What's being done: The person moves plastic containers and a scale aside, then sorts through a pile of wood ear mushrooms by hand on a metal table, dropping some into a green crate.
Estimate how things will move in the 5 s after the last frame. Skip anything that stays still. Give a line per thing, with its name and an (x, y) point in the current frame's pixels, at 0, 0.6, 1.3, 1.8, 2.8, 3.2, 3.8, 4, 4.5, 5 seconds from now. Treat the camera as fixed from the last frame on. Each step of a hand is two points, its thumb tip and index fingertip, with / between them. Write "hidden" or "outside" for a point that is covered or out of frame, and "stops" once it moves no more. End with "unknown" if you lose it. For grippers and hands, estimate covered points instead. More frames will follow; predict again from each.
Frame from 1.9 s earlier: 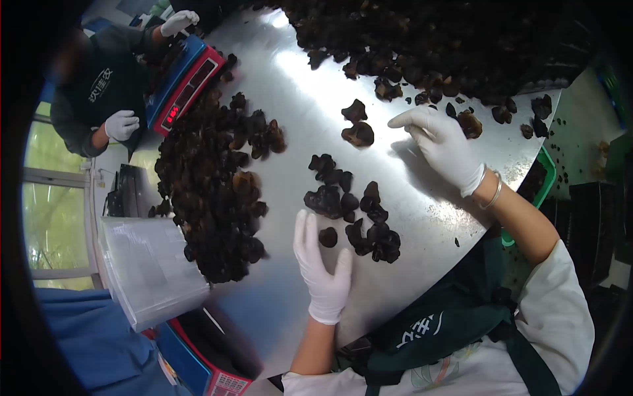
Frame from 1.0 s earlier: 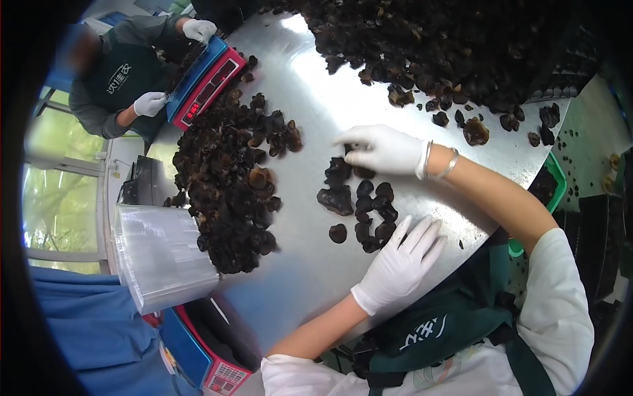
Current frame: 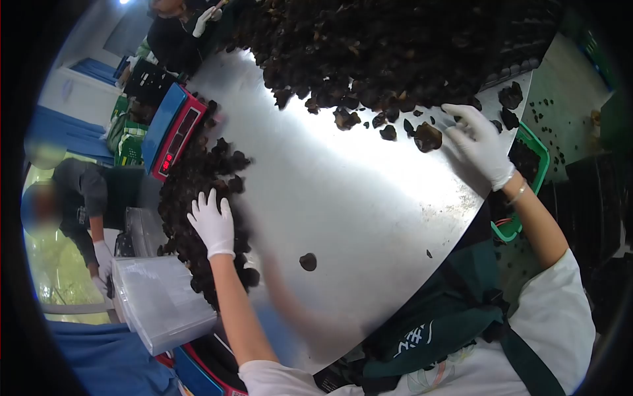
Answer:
amber wood ear mushroom: (427, 138) (427, 138) (306, 250) hidden hidden hidden hidden hidden hidden hidden
ruffled dark mushroom: hidden hidden hidden hidden (398, 185) (331, 224) (330, 239) (330, 239) (327, 239) (330, 246)
elongated black mushroom: hidden hidden hidden hidden hidden (374, 196) (372, 278) stops
broad dark brown mushroom: hidden hidden (367, 142) (367, 142) (367, 142) (367, 142) (367, 142) (366, 234) (323, 291) (323, 291)
left hand: (220, 203)/(210, 195) (316, 158)/(307, 140) (310, 246)/(300, 220) (315, 248)/(300, 219) (373, 214)/(367, 187) (327, 230)/(322, 216) (316, 269)/(301, 241) (301, 269)/(285, 249) (319, 275)/(297, 247) (304, 269)/(291, 250)
right hand: (453, 133)/(446, 113) (370, 111)/(361, 87) (350, 227)/(347, 215) (338, 228)/(331, 199) (452, 148)/(453, 121) (384, 170)/(377, 164) (398, 209)/(382, 198) (371, 227)/(360, 202) (337, 230)/(319, 221) (460, 149)/(457, 139)

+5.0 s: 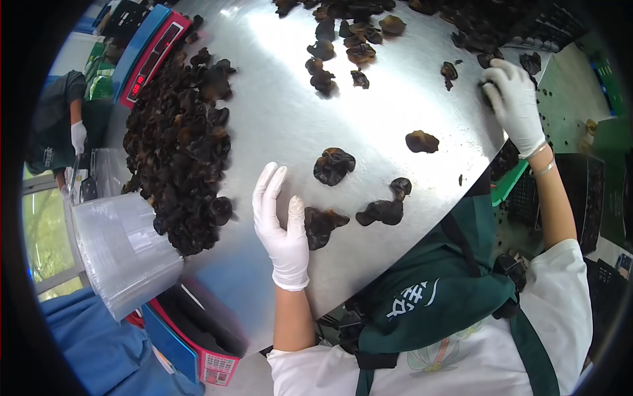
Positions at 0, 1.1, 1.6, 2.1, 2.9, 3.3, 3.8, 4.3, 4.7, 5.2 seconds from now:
large round brown mushroom: (392, 26) (392, 26) (392, 26) (392, 26) (392, 26) (392, 26) (392, 26) (392, 26) (392, 26) (421, 106)
small rounded brown mushroom: hidden hidden hidden (325, 95) (325, 95) (325, 95) (325, 95) (325, 95) (299, 132) (275, 170)
left hand: (296, 196)/(282, 169) (306, 200)/(295, 173) (295, 160)/(295, 138) (267, 129)/(253, 98) (323, 196)/(308, 159) (328, 197)/(311, 160) (330, 198)/(313, 160) (331, 197)/(317, 160) (317, 196)/(278, 158) (323, 197)/(282, 161)
right hand: (488, 88)/(486, 77) (469, 128)/(462, 108) (409, 92)/(395, 74) (376, 24)/(370, 13) (368, 51)/(350, 44) (372, 54)/(360, 55) (390, 40)/(371, 38) (343, 70)/(340, 66) (294, 105)/(294, 99) (426, 124)/(412, 102)

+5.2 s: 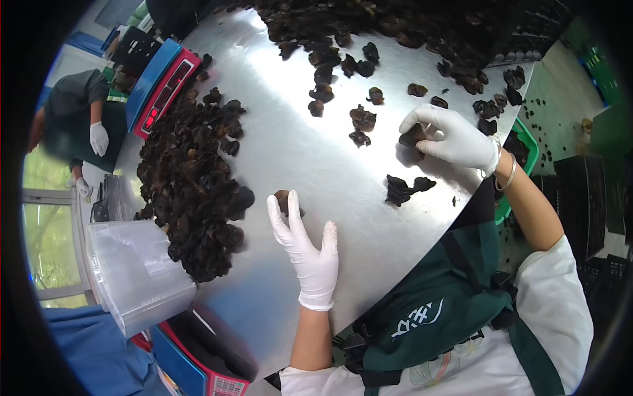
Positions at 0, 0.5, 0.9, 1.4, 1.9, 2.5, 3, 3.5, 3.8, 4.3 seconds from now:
large round brown mushroom: (412, 137) (438, 163) (373, 197) (319, 224) hidden hidden hidden hidden hidden hidden
jagged black mushroom: (400, 191) (400, 191) (360, 199) hidden hidden hidden hidden hidden hidden hidden
oval black mushroom: hidden hidden hidden hidden hidden (393, 102) (408, 145) (411, 176) stops
smooth dark mushroom: hidden hidden hidden hidden hidden hidden (354, 65) (354, 65) (356, 73) (287, 189)
left hand: (329, 226)/(291, 194) (322, 226)/(291, 194) (343, 234)/(303, 202) (322, 238)/(287, 213) (346, 209)/(345, 175) (253, 154)/(243, 129) (349, 206)/(342, 168) (346, 214)/(343, 186) unknown
right hand: (416, 153)/(402, 135) (435, 176)/(408, 148) (384, 210)/(369, 201) (359, 109)/(359, 105) (501, 89)/(500, 82) (361, 58)/(348, 42) (424, 118)/(416, 108) (384, 18)/(373, 22) (363, 75)/(351, 66) (366, 55)/(346, 52)

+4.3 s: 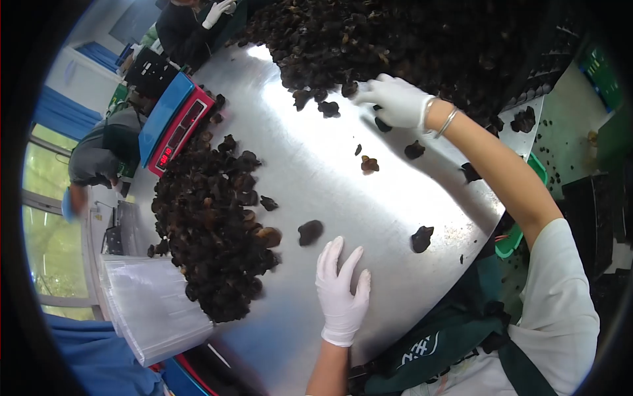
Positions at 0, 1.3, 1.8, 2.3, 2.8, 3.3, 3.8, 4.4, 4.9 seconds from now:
handful of dark wood ear mushrooms: hidden hidden hidden hidden hidden hidden (287, 50) (309, 44) (387, 119)
left hand: (364, 274)/(360, 251) (365, 274)/(360, 250) (364, 276)/(360, 249) (363, 276)/(361, 249) (359, 276)/(353, 250) (359, 275)/(362, 251) (422, 152)/(391, 121) (313, 42)/(291, 41) (380, 79)/(374, 70)
right hand: (381, 111)/(361, 107) (321, 175)/(309, 174) (396, 133)/(383, 124) (450, 145)/(452, 143) (450, 234)/(448, 221) (439, 265)/(431, 229) (471, 193)/(471, 174) (469, 188)/(468, 170) (436, 142)/(441, 90)

